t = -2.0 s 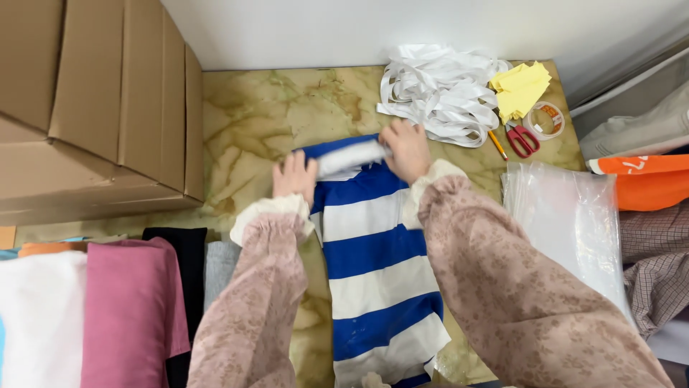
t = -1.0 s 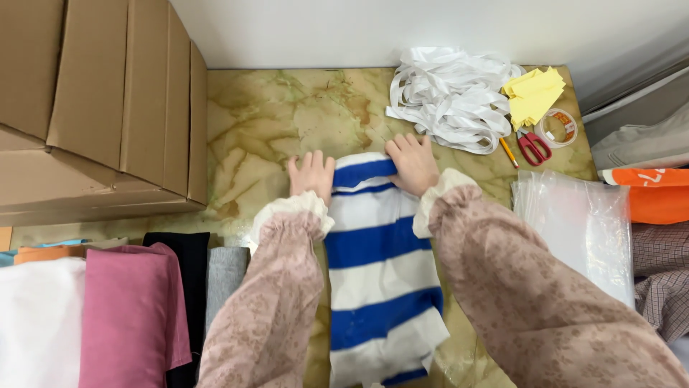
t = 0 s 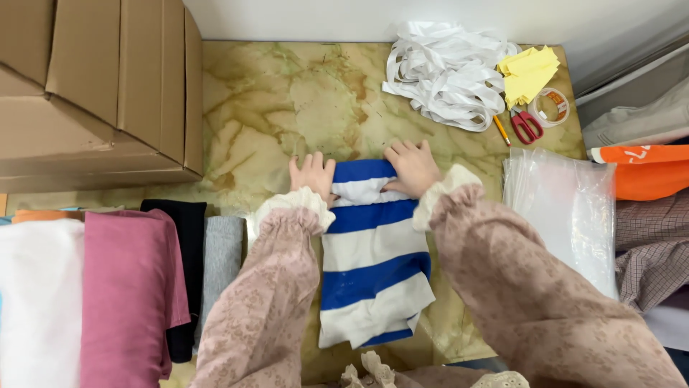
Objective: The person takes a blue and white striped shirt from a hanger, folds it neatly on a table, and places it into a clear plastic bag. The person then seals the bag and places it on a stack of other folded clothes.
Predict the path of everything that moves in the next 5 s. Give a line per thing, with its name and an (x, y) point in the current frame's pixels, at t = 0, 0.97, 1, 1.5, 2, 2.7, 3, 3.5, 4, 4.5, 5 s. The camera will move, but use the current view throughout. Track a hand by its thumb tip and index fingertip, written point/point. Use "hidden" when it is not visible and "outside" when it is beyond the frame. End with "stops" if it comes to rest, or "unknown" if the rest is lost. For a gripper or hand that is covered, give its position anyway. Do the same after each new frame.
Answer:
blue and white striped shirt: (372, 250) (376, 267) (376, 265) (372, 258) (371, 263) (371, 258) (371, 277) (371, 275) (362, 235) (369, 234) (349, 255)
left hand: (333, 202)/(329, 169) (346, 252)/(345, 228) (346, 255)/(345, 230) (359, 296)/(353, 271) (353, 297)/(338, 256) (347, 278)/(346, 280) (371, 339)/(354, 319) (370, 314)/(357, 271) (351, 276)/(342, 232) (354, 289)/(330, 241) (298, 304)/(297, 321)
right hand: (386, 191)/(389, 161) (401, 250)/(402, 221) (403, 250)/(404, 224) (396, 294)/(405, 263) (394, 285)/(388, 239) (398, 275)/(395, 263) (388, 326)/(398, 304) (373, 307)/(377, 269) (374, 275)/(368, 235) (388, 234)/(412, 212) (352, 261)/(367, 235)

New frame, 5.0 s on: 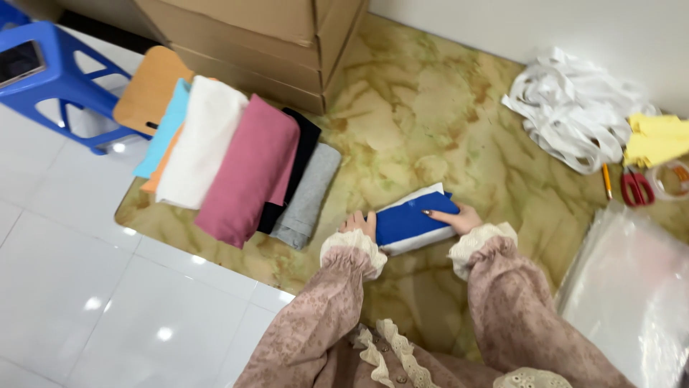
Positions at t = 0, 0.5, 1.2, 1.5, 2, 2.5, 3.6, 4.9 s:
blue and white striped shirt: (412, 220) (346, 193) (204, 147) (210, 150) (222, 146) (220, 163) stops
left hand: (376, 212)/(371, 223) (323, 264)/(283, 230) (201, 195)/(148, 159) (202, 194)/(150, 158) (208, 196)/(164, 159) (272, 275)/(240, 243) outside/(427, 351) (530, 319)/(526, 292)
right hand: (422, 215)/(440, 205) (352, 184)/(366, 160) (170, 126)/(173, 82) (179, 132)/(186, 97) (205, 136)/(214, 104) (352, 276)/(365, 251) outside (583, 324)/(601, 316)

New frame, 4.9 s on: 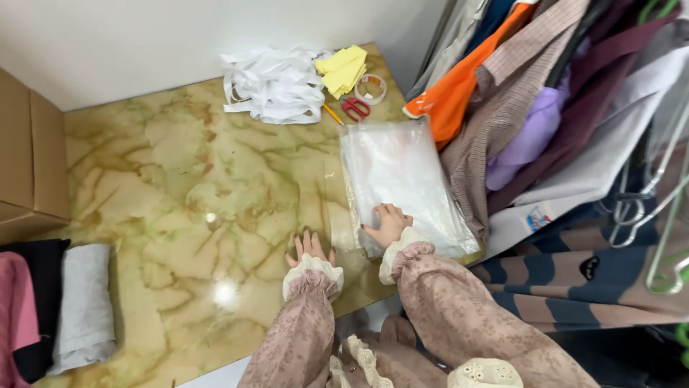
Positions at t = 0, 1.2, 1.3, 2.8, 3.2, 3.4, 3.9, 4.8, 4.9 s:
clear plastic zip bag: (403, 185) (394, 189) (393, 187) (371, 202) (366, 212) (362, 211) (296, 195) (291, 203) (291, 204)
left hand: (332, 252)/(315, 235) (313, 223)/(303, 218) (327, 213)/(320, 213) (332, 205)/(332, 215) (338, 223)/(336, 230) (314, 215)/(320, 224) (214, 235)/(224, 243) (239, 258)/(246, 249) (237, 255)/(246, 250)
right hand: (364, 226)/(374, 211) (382, 201)/(384, 200) (383, 200)/(384, 200) (353, 207)/(354, 214) (359, 202)/(362, 202) (368, 195)/(369, 174) (379, 150)/(382, 139) (240, 263)/(242, 253) (240, 264)/(242, 253)

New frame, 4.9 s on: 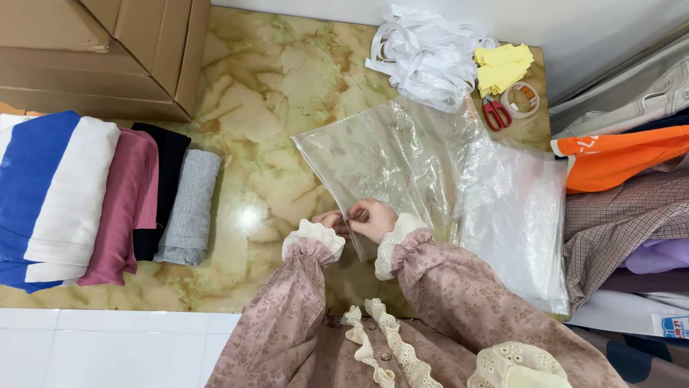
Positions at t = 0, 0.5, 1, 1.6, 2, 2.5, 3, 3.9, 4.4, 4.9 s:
clear plastic zip bag: (396, 181) (396, 180) (391, 176) (394, 173) (398, 169) (398, 165) (399, 164) (399, 155) (395, 137) (376, 151)
left hand: (343, 214)/(349, 212) (347, 216)/(349, 214) (339, 226)/(326, 195) (326, 211)/(321, 201) (310, 147)/(305, 161) (309, 147)/(309, 158) (291, 151)/(299, 152) (334, 197)/(328, 171) (339, 192)/(332, 163) (364, 169)/(369, 150)
right hand: (347, 225)/(351, 215) (351, 225)/(353, 220) (352, 222)/(361, 222) (344, 202)/(358, 208) (346, 203)/(360, 208) (344, 204)/(358, 207) (340, 200)/(355, 203) (353, 176)/(361, 184) (364, 148)/(380, 170) (343, 154)/(360, 171)

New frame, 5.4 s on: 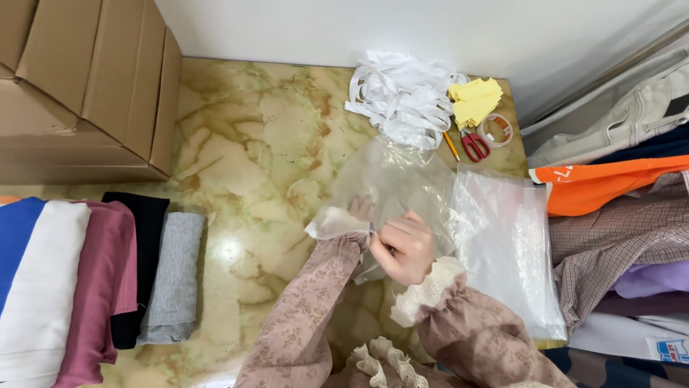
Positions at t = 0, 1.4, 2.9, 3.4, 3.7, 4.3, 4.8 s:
blue and white striped shirt: (32, 282) (2, 291) outside outside outside (237, 263) (243, 252)
clear plastic zip bag: (393, 205) (357, 227) (362, 227) stops
left hand: (368, 214)/(372, 207) outside (17, 336)/outside outside (14, 322)/outside (259, 269)/(208, 247) (255, 262)/(229, 246)
right hand: (372, 232)/(390, 256) (288, 254)/(307, 257) (290, 254)/(308, 257) (293, 253)/(309, 256) (295, 250)/(311, 253) (305, 247)/(320, 251) (307, 245)/(323, 250)

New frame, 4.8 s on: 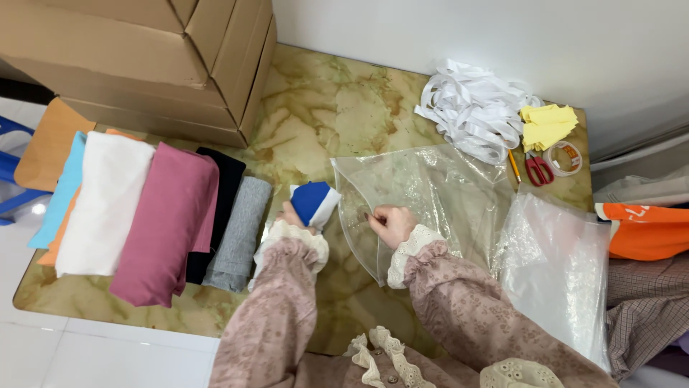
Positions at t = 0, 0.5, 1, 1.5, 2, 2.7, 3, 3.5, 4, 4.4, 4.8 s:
blue and white striped shirt: (304, 218) (331, 231) (370, 207) (376, 210) (382, 213) (420, 204) (426, 207) (427, 208) (404, 228) (382, 227) (381, 216)
clear plastic zip bag: (422, 210) (422, 208) (423, 211) (426, 212) (421, 215) (435, 212) (430, 215) (433, 215) (415, 232) (385, 221) (378, 208)
left hand: (311, 230)/(291, 210) (340, 225)/(325, 194) (380, 208)/(365, 180) (368, 248)/(342, 217) (375, 251)/(348, 231) (413, 236)/(406, 226) (343, 178)/(336, 190) (361, 182)/(356, 183) (333, 227)/(333, 234) (312, 279)/(309, 279) (348, 288)/(348, 292)
right hand: (368, 219)/(381, 227) (374, 215)/(385, 224) (368, 231)/(379, 243) (367, 254)/(386, 257) (372, 282)/(385, 289) (385, 282)/(396, 292) (436, 271)/(432, 288) (468, 255)/(453, 260) (441, 268)/(443, 272) (444, 226)/(443, 231) (457, 198)/(456, 192)

